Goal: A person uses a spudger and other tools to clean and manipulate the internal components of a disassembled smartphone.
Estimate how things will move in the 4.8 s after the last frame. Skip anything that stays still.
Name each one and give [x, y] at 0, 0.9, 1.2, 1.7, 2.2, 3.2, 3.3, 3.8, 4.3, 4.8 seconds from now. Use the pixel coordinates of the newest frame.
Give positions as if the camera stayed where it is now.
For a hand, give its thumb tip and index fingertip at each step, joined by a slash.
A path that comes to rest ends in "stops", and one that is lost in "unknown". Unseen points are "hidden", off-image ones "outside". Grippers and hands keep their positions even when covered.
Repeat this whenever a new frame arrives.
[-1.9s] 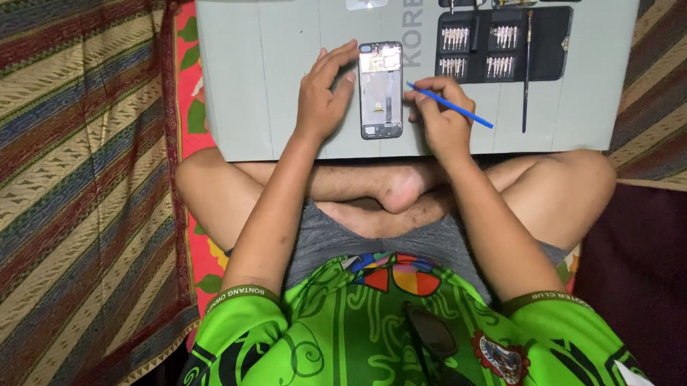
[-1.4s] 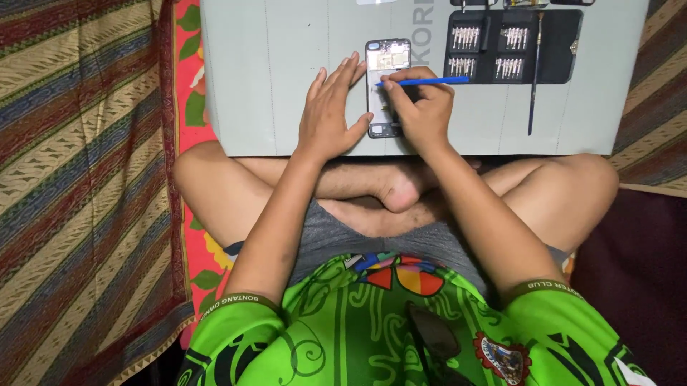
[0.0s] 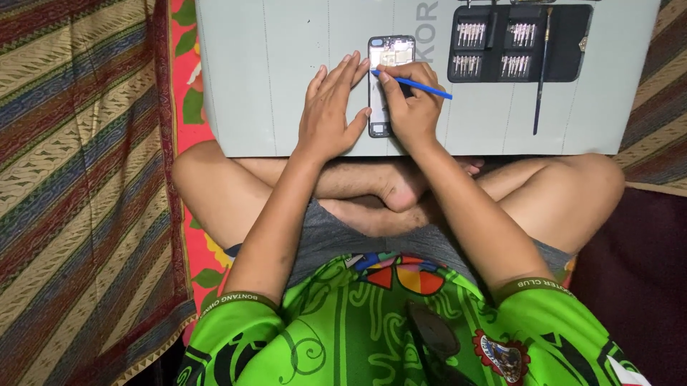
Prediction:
blue plastic spudger: [413, 85] [416, 84] [417, 84] [417, 85] [417, 85] [430, 75] [429, 74] [520, 18] outside outside
left hand: [368, 108]/[358, 56] [368, 108]/[361, 58] [368, 108]/[361, 57] [368, 107]/[361, 58] [368, 108]/[361, 57] [373, 87]/[371, 89] [372, 88]/[370, 89] [367, 87]/[369, 90] [372, 90]/[366, 93] [368, 92]/[362, 91]
right hand: [385, 72]/[384, 72] [387, 76]/[389, 80] [386, 75]/[388, 79] [386, 77]/[389, 82] [386, 76]/[390, 81] [397, 72]/[399, 78] [396, 72]/[400, 78] outside/[531, 2] outside outside

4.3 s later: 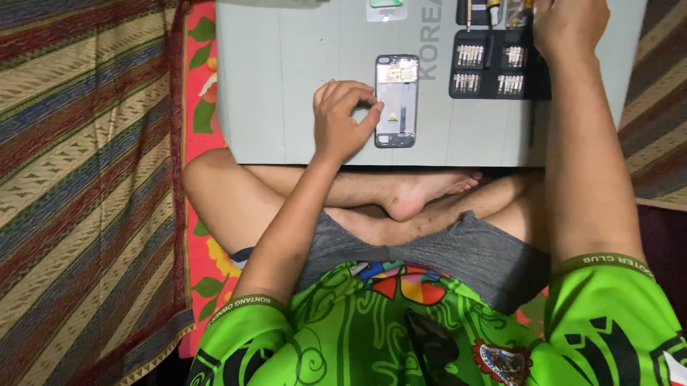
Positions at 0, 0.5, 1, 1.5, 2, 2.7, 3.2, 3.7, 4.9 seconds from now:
blue plastic spudger: [529, 12] outside outside stops
silver phone battery with yellow edges: hidden hidden outside outside outside outside [344, 38] [343, 62] hidden
left hand: [380, 103]/[374, 106] [376, 105]/[370, 103] [364, 104]/[352, 106] [365, 101]/[358, 103] [365, 104]/[360, 101] [366, 107]/[363, 98] [329, 74]/[337, 62] [328, 77]/[330, 68] [323, 76]/[326, 63]
right hand: outside outside outside outside outside outside [356, 44]/[356, 43] [353, 72]/[354, 72] unknown

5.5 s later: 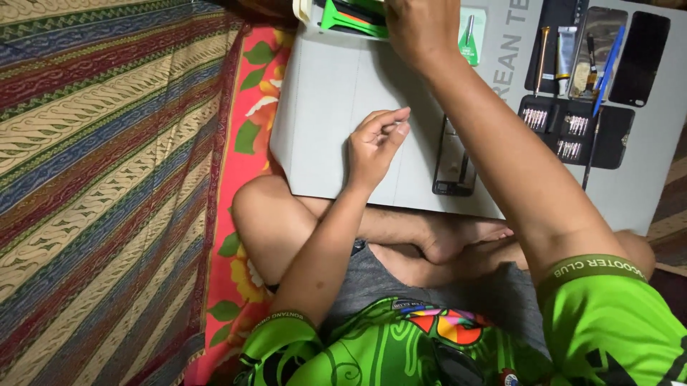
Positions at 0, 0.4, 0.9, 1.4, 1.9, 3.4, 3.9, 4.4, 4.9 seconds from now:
silver phone battery with yellow edges: hidden [369, 7] [363, 7] outside stops
left hand: [404, 126]/[407, 114] [407, 127]/[409, 115] [410, 129]/[410, 116] [425, 135]/[427, 123] [395, 151]/[380, 119] [453, 157]/[427, 154] [447, 149]/[429, 158] [434, 150]/[428, 151] [439, 160]/[429, 158]
right hand: [409, 16]/[412, 18] [403, 24]/[405, 21] [370, 24]/[378, 20] [467, 80]/[466, 76] [528, 113]/[525, 109] unknown

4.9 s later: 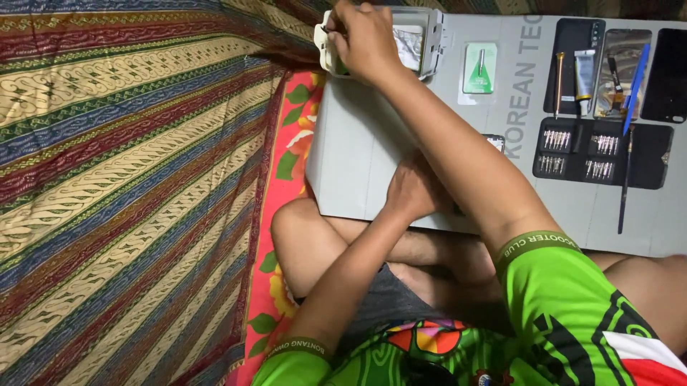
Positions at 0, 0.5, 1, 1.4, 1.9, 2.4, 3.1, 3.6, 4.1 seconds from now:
black pointed spudger: hidden [508, 98] [633, 210] [556, 203] [549, 188] [545, 190] [539, 191] [544, 202] [541, 200]
left hand: [453, 184]/[443, 182] [459, 173]/[461, 152] [468, 174]/[463, 150] [482, 220]/[489, 152] stops
right hand: [335, 34]/[333, 28] [504, 72]/[500, 91] [567, 211]/[569, 173] [531, 182]/[532, 177] [529, 166]/[526, 173] [527, 167]/[523, 172] [522, 170]/[521, 171] [526, 181]/[522, 189] [524, 179]/[522, 183]

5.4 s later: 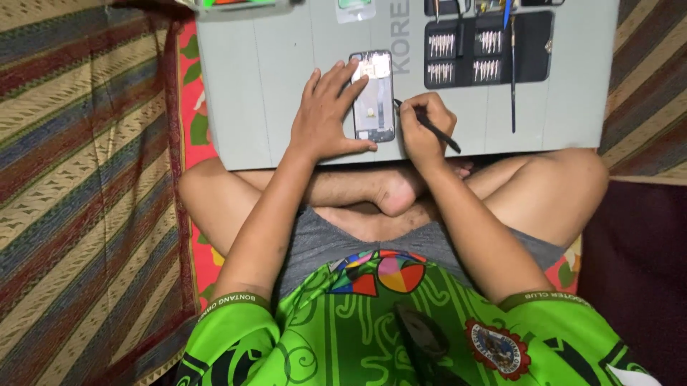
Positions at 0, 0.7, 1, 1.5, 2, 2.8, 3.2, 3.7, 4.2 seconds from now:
black pointed spudger: [428, 124] [421, 114] [418, 111] [422, 115] [425, 120] [434, 132] stops
right hand: [408, 103]/[407, 106] [403, 93]/[403, 93] [401, 89]/[401, 90] [405, 91]/[404, 96] [410, 98]/[407, 104] [414, 118]/[411, 121] [414, 121]/[410, 123] [414, 124]/[411, 128] [414, 124]/[411, 129]

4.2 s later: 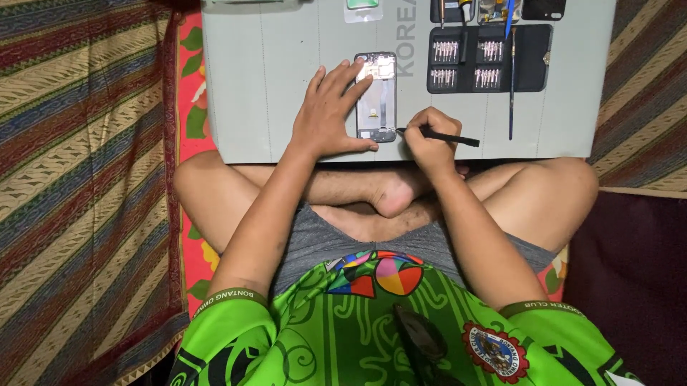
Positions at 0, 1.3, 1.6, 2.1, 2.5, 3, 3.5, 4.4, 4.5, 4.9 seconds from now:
black pointed spudger: [438, 136] [398, 104] [399, 105] [400, 106] [400, 105] [402, 105] stops
left hand: [377, 148]/[373, 77] [370, 130]/[356, 88] stops
right hand: [415, 127]/[412, 132] [370, 94]/[373, 89] [372, 95]/[373, 93] [372, 96]/[374, 95] [372, 97]/[373, 97] [372, 97]/[374, 96] stops

